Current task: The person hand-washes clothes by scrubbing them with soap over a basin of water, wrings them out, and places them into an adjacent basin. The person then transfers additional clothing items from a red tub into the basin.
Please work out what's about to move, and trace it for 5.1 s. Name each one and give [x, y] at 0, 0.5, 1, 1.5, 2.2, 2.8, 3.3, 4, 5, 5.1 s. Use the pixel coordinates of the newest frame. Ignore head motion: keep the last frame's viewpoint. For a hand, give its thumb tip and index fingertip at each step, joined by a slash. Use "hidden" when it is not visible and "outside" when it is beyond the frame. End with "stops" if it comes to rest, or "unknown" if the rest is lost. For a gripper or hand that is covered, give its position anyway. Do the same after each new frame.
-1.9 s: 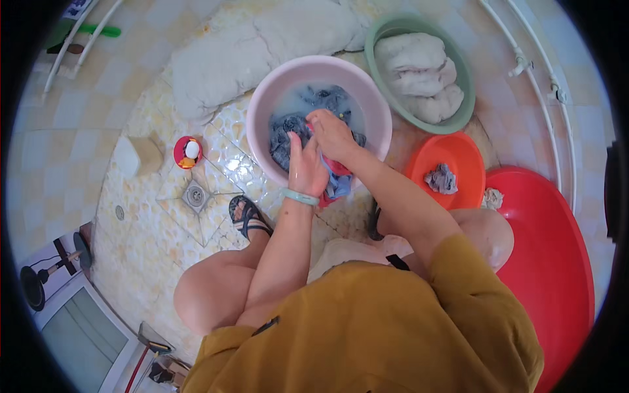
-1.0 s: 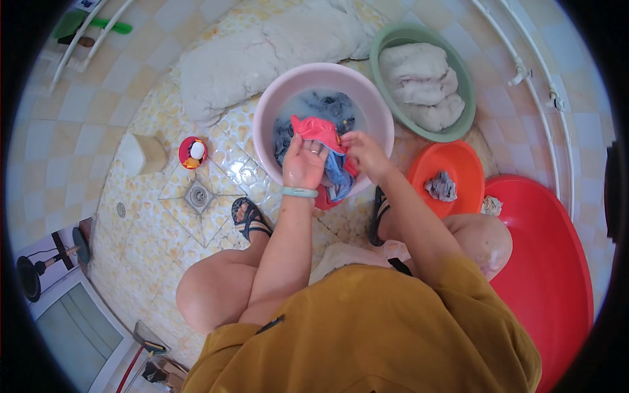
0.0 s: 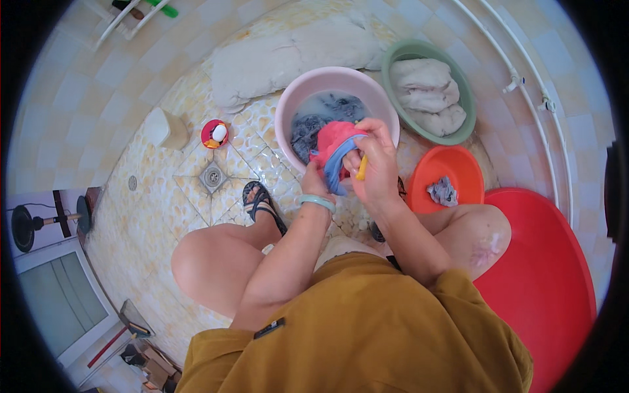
pink and blue garment: [336, 149] [317, 159] [331, 175] [340, 148] [337, 161] [330, 171] [329, 170] [336, 158] [330, 160] [331, 160]
yellow soap bar: [362, 168] hidden hidden hidden hidden hidden hidden hidden [372, 150] [368, 146]
left hand: [318, 158]/[326, 157] [298, 129]/[324, 124] [322, 137]/[333, 129] [329, 132]/[341, 125] [351, 140]/[356, 135] [345, 138]/[350, 136] [338, 146]/[344, 146] [330, 132]/[339, 136] [308, 138]/[334, 140] [314, 138]/[336, 142]
right hand: [358, 140]/[362, 128] [331, 210]/[324, 208] [315, 138]/[311, 135] [317, 174]/[310, 171] [331, 131]/[326, 128] [337, 137]/[329, 139] [334, 135]/[328, 134] [360, 122]/[356, 129] [352, 160]/[348, 154] [348, 155]/[345, 148]

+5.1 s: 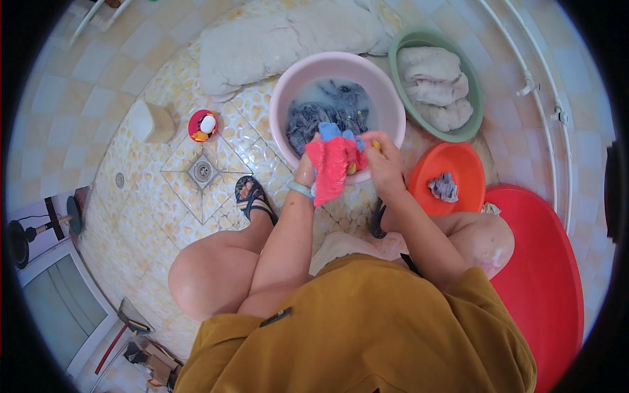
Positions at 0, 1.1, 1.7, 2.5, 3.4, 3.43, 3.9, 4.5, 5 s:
pink and blue garment: [333, 159] [350, 143] [351, 144] [340, 152] [356, 127] [357, 126] [332, 149] [326, 165] [326, 156]
yellow soap bar: [376, 146] hidden hidden hidden [432, 146] [434, 145] [358, 201] hidden hidden
left hand: [314, 133]/[339, 137] [333, 140]/[340, 138] [350, 141]/[352, 136] [323, 135]/[339, 130] [276, 139]/[287, 135] [271, 140]/[282, 137] [306, 133]/[345, 124] [316, 142]/[329, 135] [333, 143]/[342, 136]
right hand: [354, 156]/[350, 147] [321, 154]/[314, 147] [330, 146]/[327, 140] [365, 141]/[360, 134] [438, 109]/[429, 101] [441, 109]/[431, 103] [360, 168]/[353, 170] [320, 140]/[313, 134] [328, 132]/[321, 129]

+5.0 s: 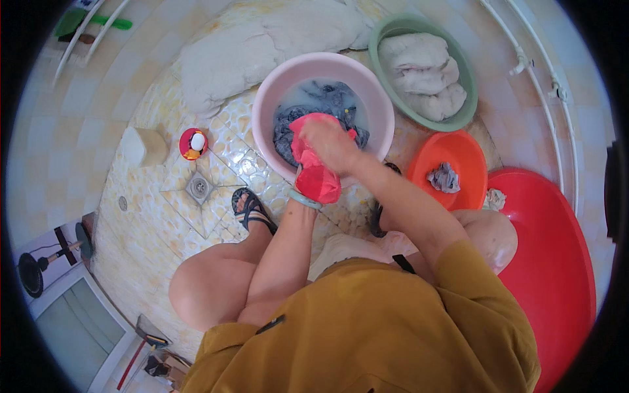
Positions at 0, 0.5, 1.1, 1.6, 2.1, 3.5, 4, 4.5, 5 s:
pink and blue garment: [314, 162] [310, 167] [304, 165] [311, 160] [305, 155] [314, 169] [318, 165] [317, 166] [326, 146]
left hand: [320, 148]/[329, 139] [321, 163]/[318, 157] [297, 160]/[307, 156] [312, 160]/[316, 151] [296, 150]/[309, 137] [316, 147]/[324, 136] [312, 142]/[324, 132] stops
right hand: [312, 137]/[307, 135] [305, 146]/[302, 144] [306, 141]/[300, 143] [340, 126]/[335, 121] [341, 122]/[338, 117] [307, 149]/[303, 143] [311, 136]/[304, 131] [310, 142]/[303, 140] [307, 153]/[298, 146]

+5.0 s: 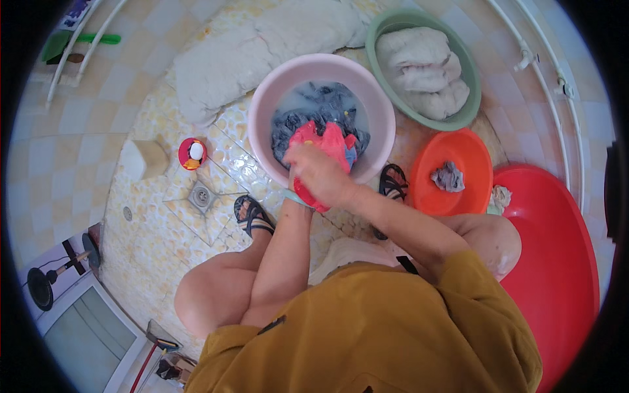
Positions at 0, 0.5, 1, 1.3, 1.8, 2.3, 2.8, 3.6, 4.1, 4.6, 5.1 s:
pink and blue garment: [323, 152] [320, 161] [317, 163] [320, 169] [320, 169] [318, 167] [321, 162] [314, 165] [320, 149] [309, 155] [304, 153]
left hand: [307, 147]/[319, 138] [307, 141]/[321, 133] [310, 146]/[320, 139] [312, 145]/[323, 136] [307, 146]/[318, 137] [304, 142]/[320, 134] [311, 145]/[323, 140] [306, 144]/[316, 139] [302, 145]/[311, 138] [295, 137]/[311, 125] [297, 137]/[311, 127]
right hand: [304, 162]/[295, 155] [345, 117]/[337, 117] [307, 156]/[301, 152] [309, 147]/[303, 142] [304, 140]/[297, 138] [324, 127]/[316, 128] [311, 146]/[306, 142] [312, 137]/[301, 138] [289, 173]/[280, 168] [322, 127]/[313, 122] [305, 148]/[295, 141]

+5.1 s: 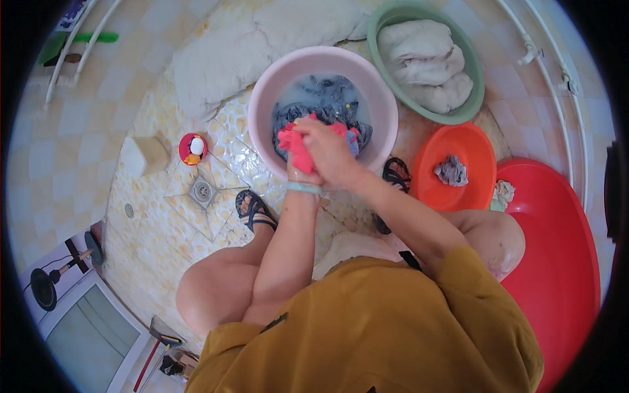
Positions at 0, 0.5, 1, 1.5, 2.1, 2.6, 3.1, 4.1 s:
pink and blue garment: [309, 145] [323, 144] [323, 138] [334, 134] [312, 150] [316, 148] [324, 139] [318, 138]
yellow soap bar: hidden hidden hidden [379, 137] hidden hidden hidden [354, 148]
left hand: [301, 130]/[315, 119] [311, 131]/[324, 122] [309, 127]/[322, 124] [294, 146]/[299, 143] [270, 137]/[303, 120] [318, 136]/[331, 124] [316, 134]/[325, 122] [311, 156]/[314, 140]
right hand: [309, 140]/[299, 134] [336, 111]/[331, 109] [349, 122]/[342, 118] [368, 106]/[358, 100] [341, 153]/[337, 148] [319, 112]/[316, 109] [337, 108]/[333, 106] [341, 125]/[334, 120]

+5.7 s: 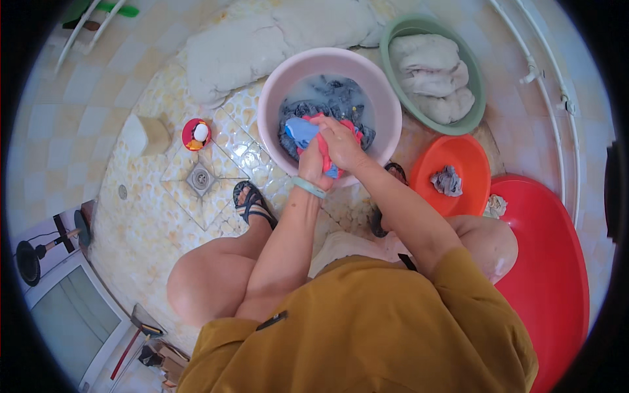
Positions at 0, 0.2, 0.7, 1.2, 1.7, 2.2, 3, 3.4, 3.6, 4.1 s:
pink and blue garment: [318, 140] [322, 148] [325, 147] [325, 138] [324, 138] [328, 138] [332, 146] [324, 151] [313, 153] [324, 172]
yellow soap bar: hidden hidden hidden hidden hidden hidden [372, 151] [317, 201] [341, 170] hidden
left hand: [320, 135]/[332, 130] [323, 138]/[339, 133] [317, 131]/[336, 129] [306, 145]/[316, 138] [300, 144]/[308, 131] [319, 142]/[326, 136] [329, 149]/[337, 143] [294, 134]/[323, 124] [285, 131]/[319, 118] [310, 135]/[333, 124]
right hand: [321, 141]/[313, 134] [330, 124]/[319, 126] [337, 119]/[329, 116] [306, 167]/[295, 157] [305, 161]/[296, 153] [310, 146]/[303, 140] [355, 129]/[352, 126] [318, 194]/[306, 185] [329, 176]/[316, 167] [305, 147]/[301, 141]

